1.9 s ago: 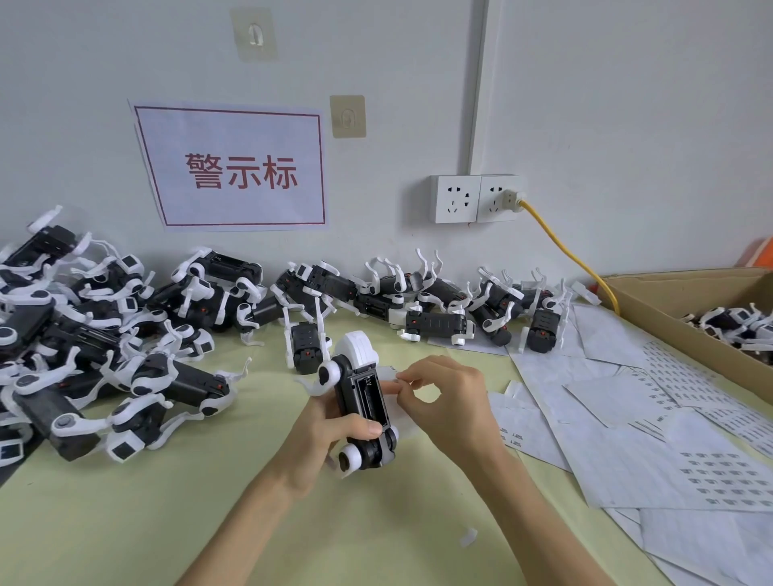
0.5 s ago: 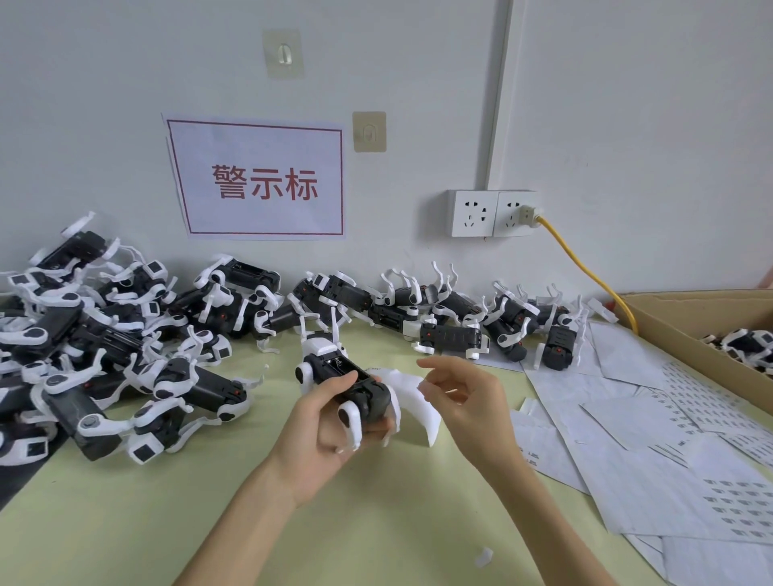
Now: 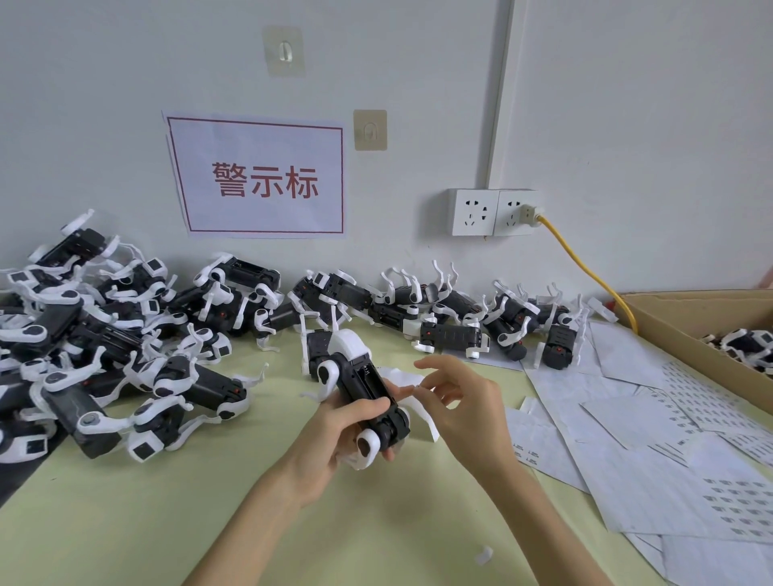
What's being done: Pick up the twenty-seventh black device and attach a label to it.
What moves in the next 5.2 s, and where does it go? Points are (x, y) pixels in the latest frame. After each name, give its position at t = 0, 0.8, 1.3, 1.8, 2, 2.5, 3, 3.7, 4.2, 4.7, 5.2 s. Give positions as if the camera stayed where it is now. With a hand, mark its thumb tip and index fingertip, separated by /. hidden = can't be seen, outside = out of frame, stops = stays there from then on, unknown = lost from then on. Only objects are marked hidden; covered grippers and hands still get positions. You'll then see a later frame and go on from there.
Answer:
black robot dog toy with white legs: (366, 393) (380, 405) (339, 367) (350, 363) (375, 346) (403, 356) (401, 428) (381, 404) stops
left hand: (392, 404)/(401, 396) (401, 421)/(407, 391) (327, 346)/(363, 351) (331, 350)/(386, 361) (383, 384)/(402, 380) (327, 355)/(363, 358) (413, 400)/(428, 416) (371, 381)/(407, 384) (382, 388)/(401, 378) (390, 393)/(398, 376) (389, 397)/(395, 383)
right hand: (414, 389)/(414, 368) (418, 380)/(419, 388) (369, 418)/(395, 353) (379, 402)/(414, 341) (414, 376)/(451, 331) (454, 360)/(464, 323) (430, 370)/(427, 345) (452, 364)/(445, 370) (405, 384)/(403, 393) stops

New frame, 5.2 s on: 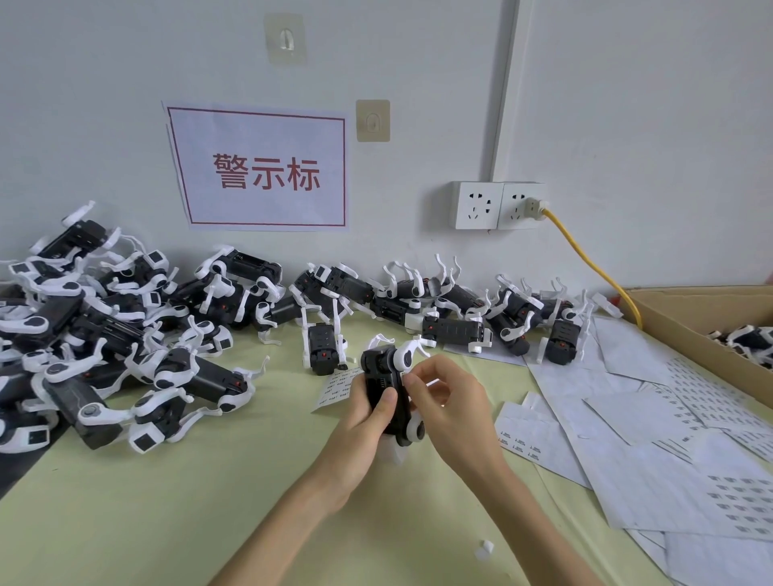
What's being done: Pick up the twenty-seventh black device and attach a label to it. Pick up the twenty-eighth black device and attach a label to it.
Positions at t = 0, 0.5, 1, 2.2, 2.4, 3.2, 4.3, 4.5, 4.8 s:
black robot dog toy with white legs: (386, 396) (387, 393) (396, 405) (395, 443) (418, 416) hidden hidden hidden hidden
black robot dog toy with white legs: (322, 347) (322, 347) (322, 347) (322, 347) (322, 347) (322, 347) (338, 349) (366, 356) (414, 357)
white label sheet: (339, 387) (339, 387) (339, 387) (339, 387) (339, 387) (388, 382) (387, 435) stops
left hand: (390, 391)/(397, 377) (394, 389)/(400, 367) (414, 387)/(421, 381) (413, 398)/(441, 426) (384, 371)/(421, 409) (290, 376)/(269, 345) (310, 355)/(310, 335) (322, 369)/(329, 342) (368, 394)/(380, 374)
right hand: (408, 376)/(407, 386) (403, 371)/(408, 391) (403, 380)/(416, 407) (433, 374)/(410, 403) (466, 375)/(442, 389) (416, 391)/(416, 363) (423, 389)/(411, 394) (410, 376)/(400, 387) (403, 373)/(401, 357)

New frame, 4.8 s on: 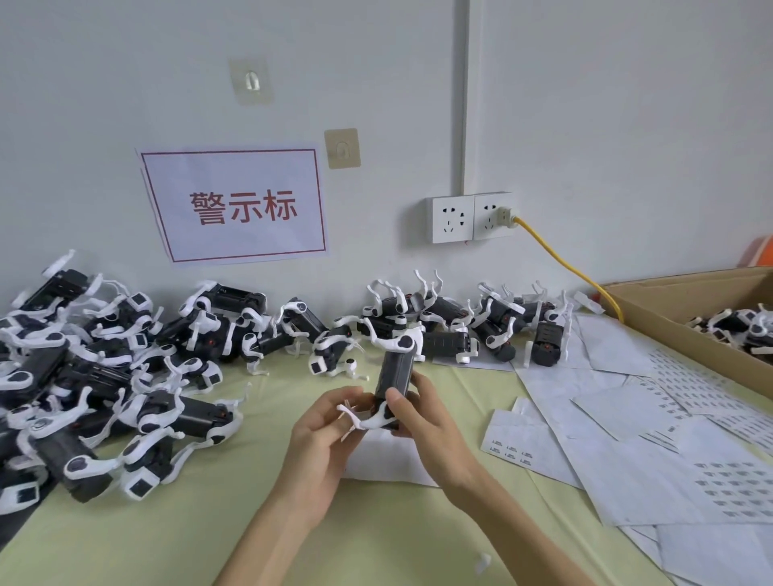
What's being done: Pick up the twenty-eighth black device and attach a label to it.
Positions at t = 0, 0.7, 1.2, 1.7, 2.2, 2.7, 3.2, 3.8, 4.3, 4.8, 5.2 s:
black robot dog toy with white legs: (394, 377) (297, 385) (267, 403) (318, 403) (330, 402) (344, 413) (351, 416) (353, 414) (338, 407) (352, 414) (352, 416)
white label sheet: (386, 457) (386, 457) (392, 439) (399, 425) (406, 435) (411, 452) (405, 456) (418, 462) (414, 447) (413, 455) (410, 459)
left hand: (357, 416)/(366, 396) (267, 372)/(329, 389) (290, 383)/(311, 380) (360, 417)/(381, 392) (376, 422)/(393, 396) (390, 444)/(398, 423) (394, 448)/(401, 413) (402, 446)/(409, 408) (381, 428)/(393, 388) (403, 443)/(411, 399) (399, 443)/(409, 395)
right hand: (389, 392)/(386, 376) (385, 402)/(383, 363) (409, 425)/(390, 394) (409, 410)/(398, 365) (397, 398)/(393, 383) (403, 401)/(403, 400) (403, 397)/(396, 387) (406, 395)/(404, 384) (403, 390)/(403, 382) (411, 395)/(410, 397) (418, 395)/(412, 401)

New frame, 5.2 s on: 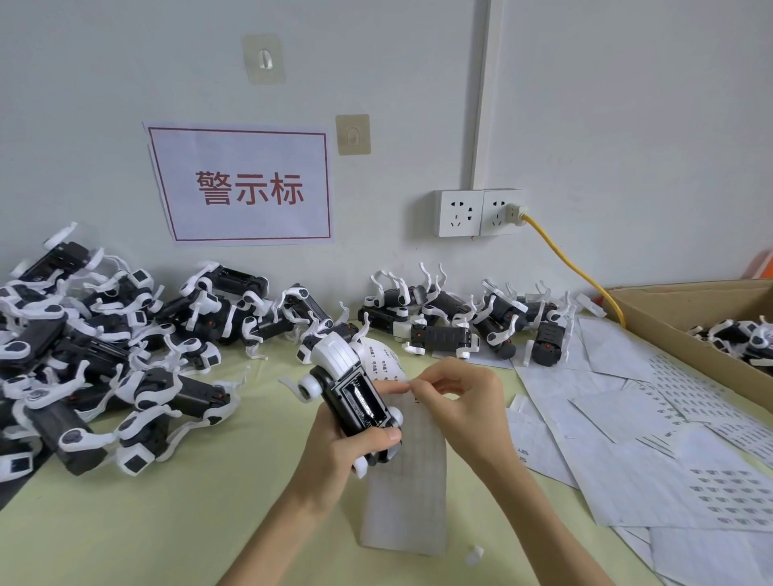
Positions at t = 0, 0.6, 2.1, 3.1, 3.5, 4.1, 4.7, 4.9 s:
black robot dog toy with white legs: (355, 402) (332, 390) (330, 382) (324, 378) (334, 379) (406, 358) (371, 400) (372, 400)
white label sheet: (408, 449) (383, 470) stops
left hand: (399, 433)/(410, 386) (372, 403)/(367, 391) (372, 400)/(371, 383) (355, 358)/(367, 385) (318, 362)/(379, 376) (318, 380)/(335, 382) (384, 400)/(387, 392) (388, 405)/(383, 395)
right hand: (418, 386)/(412, 392) (424, 379)/(415, 361) (406, 386)/(402, 368) (391, 383)/(404, 360) (352, 411)/(392, 346) (439, 358)/(448, 328) (441, 356)/(436, 353) (403, 383)/(408, 390)

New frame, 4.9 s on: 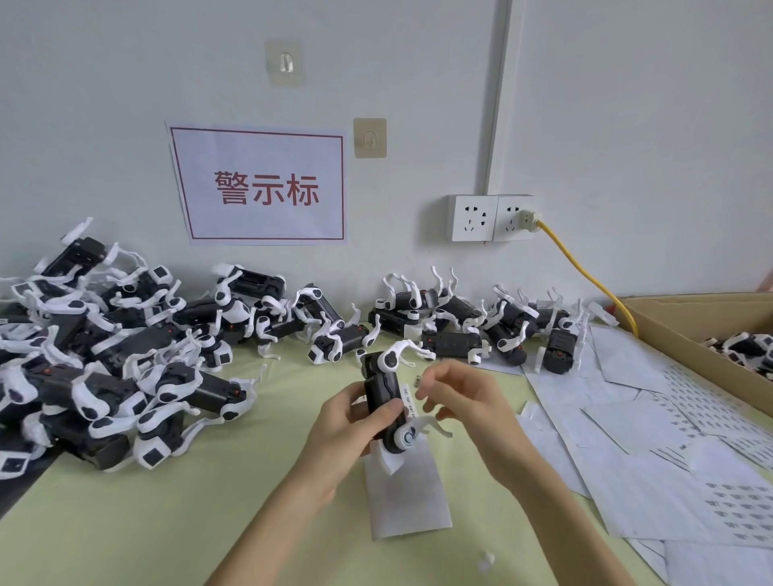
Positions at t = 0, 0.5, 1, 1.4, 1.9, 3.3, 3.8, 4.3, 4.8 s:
black robot dog toy with white legs: (385, 402) (390, 403) (389, 403) (389, 403) (389, 402) (396, 405) (398, 410) (370, 403) (387, 419)
left hand: (402, 407)/(396, 397) (417, 417)/(392, 393) (414, 418)/(387, 394) (413, 419)/(384, 397) (421, 418)/(386, 395) (402, 398)/(417, 403) (406, 391)/(418, 410) (348, 368)/(392, 398) (312, 359)/(366, 392)
right hand: (418, 386)/(422, 393) (408, 385)/(409, 399) (406, 385)/(409, 397) (408, 387)/(408, 397) (407, 389)/(410, 400) (416, 384)/(426, 403) (405, 388)/(423, 410) (450, 364)/(449, 383) (431, 403)/(423, 403)

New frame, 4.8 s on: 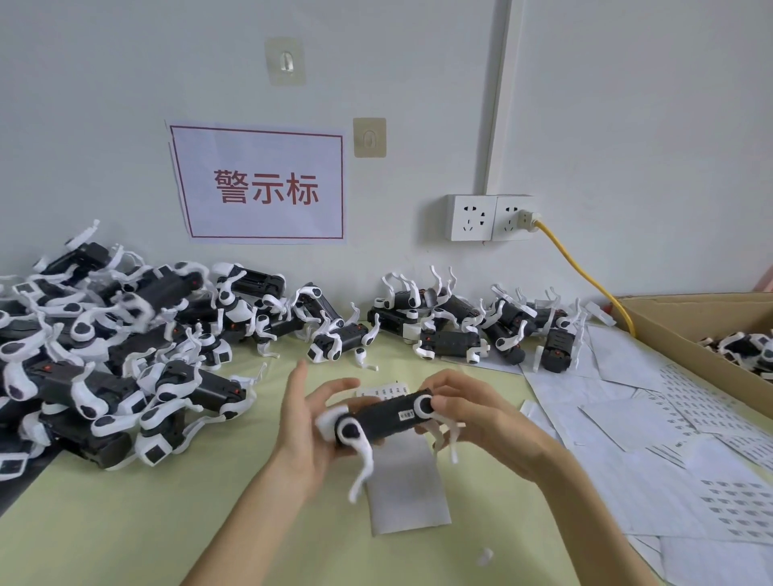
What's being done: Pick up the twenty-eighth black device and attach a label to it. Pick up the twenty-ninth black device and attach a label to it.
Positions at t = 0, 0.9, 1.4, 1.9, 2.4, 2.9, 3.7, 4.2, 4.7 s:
black robot dog toy with white legs: (210, 390) (210, 390) (211, 388) (297, 377) (313, 376) (355, 405) (460, 368) (459, 371) (463, 376)
white label sheet: (403, 463) (403, 463) (403, 463) (403, 463) (403, 463) (403, 463) (402, 459) (386, 442) (392, 432)
left hand: (312, 357)/(366, 390) (287, 382)/(290, 375) (246, 401)/(246, 387) (279, 391)/(265, 361) (314, 407)/(312, 396) (326, 362)/(321, 396) (388, 439)/(356, 401) (370, 431)/(361, 417) (381, 412)/(395, 392)
right hand: (430, 401)/(422, 401) (513, 361)/(503, 358) (495, 363)/(487, 362) (479, 371)/(470, 374) (457, 377)/(447, 382) (401, 419)/(392, 360) (444, 386)/(468, 376) (446, 380)/(482, 358) (388, 409)/(386, 386)

